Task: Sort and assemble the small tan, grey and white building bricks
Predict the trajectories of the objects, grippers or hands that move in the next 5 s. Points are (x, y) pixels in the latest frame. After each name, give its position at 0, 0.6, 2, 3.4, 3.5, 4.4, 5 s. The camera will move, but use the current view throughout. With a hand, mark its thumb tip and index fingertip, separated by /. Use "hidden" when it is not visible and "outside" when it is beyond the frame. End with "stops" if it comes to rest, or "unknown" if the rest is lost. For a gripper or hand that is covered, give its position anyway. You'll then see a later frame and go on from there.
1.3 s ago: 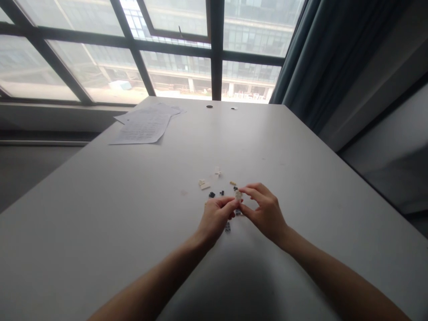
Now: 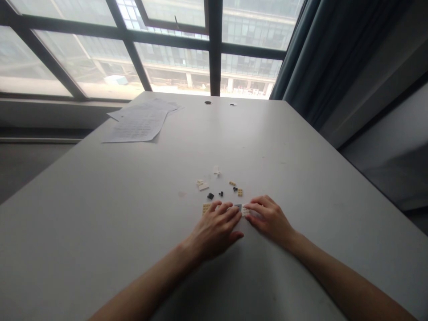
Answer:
dark grey chunky brick: (210, 196) (210, 196) (232, 203) (228, 242) stops
small dark connector piece: (221, 193) (221, 193) (221, 193) (221, 193) (221, 193) (221, 193) (220, 184)
left hand: (243, 235)/(243, 216) (243, 234)/(244, 217) (231, 206)/(238, 205) (203, 216)/(206, 216) (203, 214)/(204, 216) (219, 194)/(222, 192) (221, 187)/(223, 186)
right hand: (248, 215)/(244, 208) (248, 214)/(242, 211) (236, 210)/(235, 200) (230, 248)/(227, 246) (232, 245)/(229, 240) (231, 192)/(226, 190) (231, 187)/(228, 185)

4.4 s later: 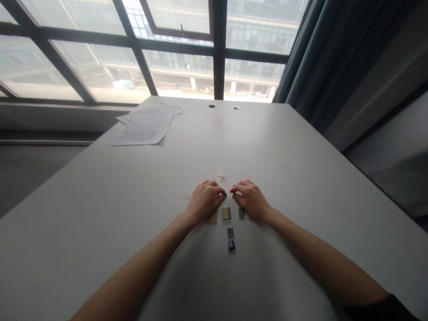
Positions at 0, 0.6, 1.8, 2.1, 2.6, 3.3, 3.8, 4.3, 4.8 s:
small dark connector piece: (225, 195) (224, 186) (242, 229) stops
small dark connector piece: (232, 192) (234, 187) (246, 230) stops
small tan plate: (244, 195) (244, 195) (244, 195) (244, 195) (244, 195) (240, 193) (209, 239) (211, 235) (211, 235)
left hand: (223, 197)/(226, 195) (225, 189)/(227, 189) (241, 231)/(239, 233) (241, 230)/(239, 232) (208, 200)/(207, 198) (188, 196)/(189, 197) stops
right hand: (234, 194)/(230, 193) (235, 190)/(232, 188) (250, 231)/(247, 229) (249, 229)/(245, 227) (254, 203)/(251, 197) (239, 194)/(236, 192) (210, 242)/(211, 240) (242, 187)/(230, 182) (238, 187)/(235, 188)

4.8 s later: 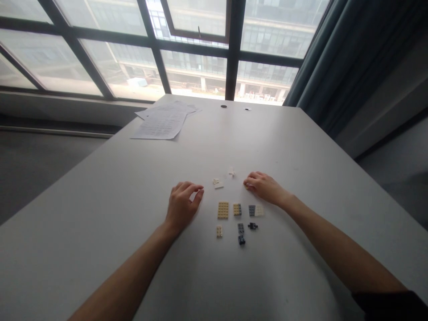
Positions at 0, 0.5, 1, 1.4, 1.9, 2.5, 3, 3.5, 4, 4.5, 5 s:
thin tan strip: (245, 185) (213, 231) (216, 232) (222, 228) (222, 228) (219, 227) stops
long white tile: (219, 186) (219, 186) (219, 186) (219, 186) (219, 186) (226, 190) (234, 194) (258, 210) (271, 212) (268, 211) (268, 211)
left hand: (202, 190)/(203, 190) (203, 217)/(206, 217) (213, 236)/(212, 231) (219, 230)/(220, 228) (220, 232)/(220, 226) (220, 187)/(222, 187) (233, 193)/(231, 196) (258, 220)/(262, 220) (216, 194)/(216, 194) (212, 191)/(212, 190) (208, 188)/(209, 186)
right hand: (249, 186)/(245, 187) (214, 233)/(216, 231) (222, 235)/(224, 232) (225, 230)/(228, 229) (226, 231)/(227, 227) (259, 215)/(258, 211) (264, 207)/(262, 202) (262, 219)/(252, 206) (274, 217)/(271, 208) (268, 219)/(267, 208) (231, 174)/(233, 164)

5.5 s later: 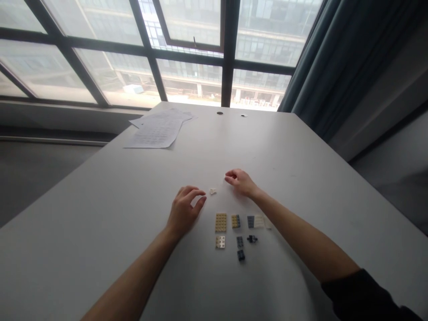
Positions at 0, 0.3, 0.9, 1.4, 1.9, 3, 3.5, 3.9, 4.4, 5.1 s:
long white tile: (225, 177) (266, 186) (272, 220) stops
small cream curved pieces: (213, 191) (213, 191) (213, 191) (213, 191) (231, 197) (257, 207) stops
small white square brick: (232, 183) (232, 183) (232, 183) (232, 183) (232, 183) (232, 183) (248, 184) (265, 230) stops
left hand: (204, 197)/(205, 196) (205, 197)/(205, 196) (208, 200)/(208, 199) (207, 197)/(207, 191) (229, 196)/(233, 197) (196, 203)/(198, 200) stops
right hand: (226, 177)/(226, 177) (270, 184)/(260, 186) (275, 225)/(271, 216) (275, 222)/(272, 213) (278, 221)/(274, 214) (251, 188)/(243, 180) (250, 187)/(247, 186) (266, 235)/(265, 237) (302, 214)/(299, 210) (290, 216)/(287, 214)

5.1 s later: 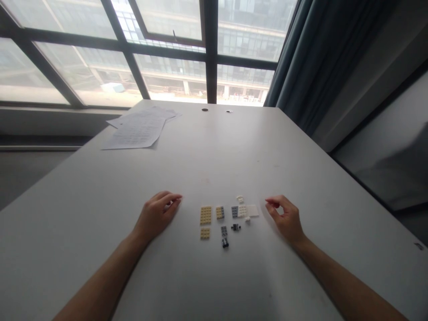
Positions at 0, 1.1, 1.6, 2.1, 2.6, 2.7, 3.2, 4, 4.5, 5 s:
grey and white brick block: (239, 211) (239, 211) (239, 211) (239, 211) (237, 210) (237, 210) (262, 201) (276, 197) (283, 194) (283, 194)
long white tile: (251, 210) (251, 211) (255, 208) (292, 194) stops
long white tile: (255, 210) (255, 210) (259, 206) (296, 192) stops
small cream curved pieces: (240, 199) (240, 199) (240, 199) (240, 199) (240, 199) (240, 199) (240, 199) (240, 199) (242, 194) (293, 184)
left hand: (180, 202)/(182, 200) (206, 258)/(211, 220) (198, 242)/(200, 213) (197, 238)/(200, 214) stops
right hand: (270, 203)/(267, 203) (265, 218)/(251, 210) (264, 223)/(253, 214) (299, 202)/(292, 196) (232, 232)/(233, 215) (227, 233)/(231, 216) (256, 215)/(258, 210) (274, 205)/(273, 194) (243, 202)/(240, 198) (299, 185)/(294, 181)

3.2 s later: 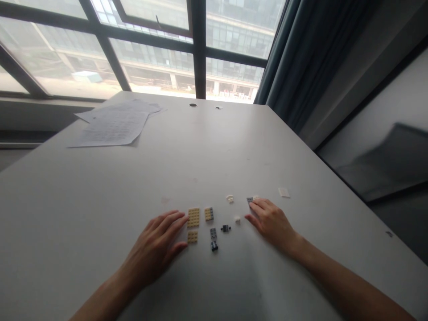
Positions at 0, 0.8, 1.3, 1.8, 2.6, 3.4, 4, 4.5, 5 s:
large tan brick block: (194, 218) (194, 218) (194, 218) (194, 218) (194, 215) (244, 192) (249, 194) stops
tan and grey brick block: (209, 214) (209, 214) (209, 214) (209, 214) (208, 213) (256, 191) (260, 194) stops
grey and white brick block: (253, 201) (266, 196) (273, 193) stops
small cream curved pieces: (229, 199) (229, 199) (232, 194) (282, 182) stops
small white square brick: (237, 219) (237, 219) (237, 219) (237, 219) (237, 219) (237, 219) (237, 219) (238, 219) (251, 218)
left hand: (185, 242)/(188, 218) (185, 242)/(188, 218) (184, 241)/(188, 219) (185, 241)/(188, 218) (196, 263)/(202, 222) (260, 227)/(250, 196) (234, 211)/(231, 184) (189, 295)/(202, 240) (215, 244)/(219, 208)
right hand: (246, 215)/(248, 210) (265, 204)/(264, 193) (233, 202)/(230, 198) (288, 183)/(283, 179) (204, 232)/(202, 221) (258, 202)/(253, 196) (265, 204)/(256, 195) (242, 222)/(235, 217) (257, 220)/(251, 222)

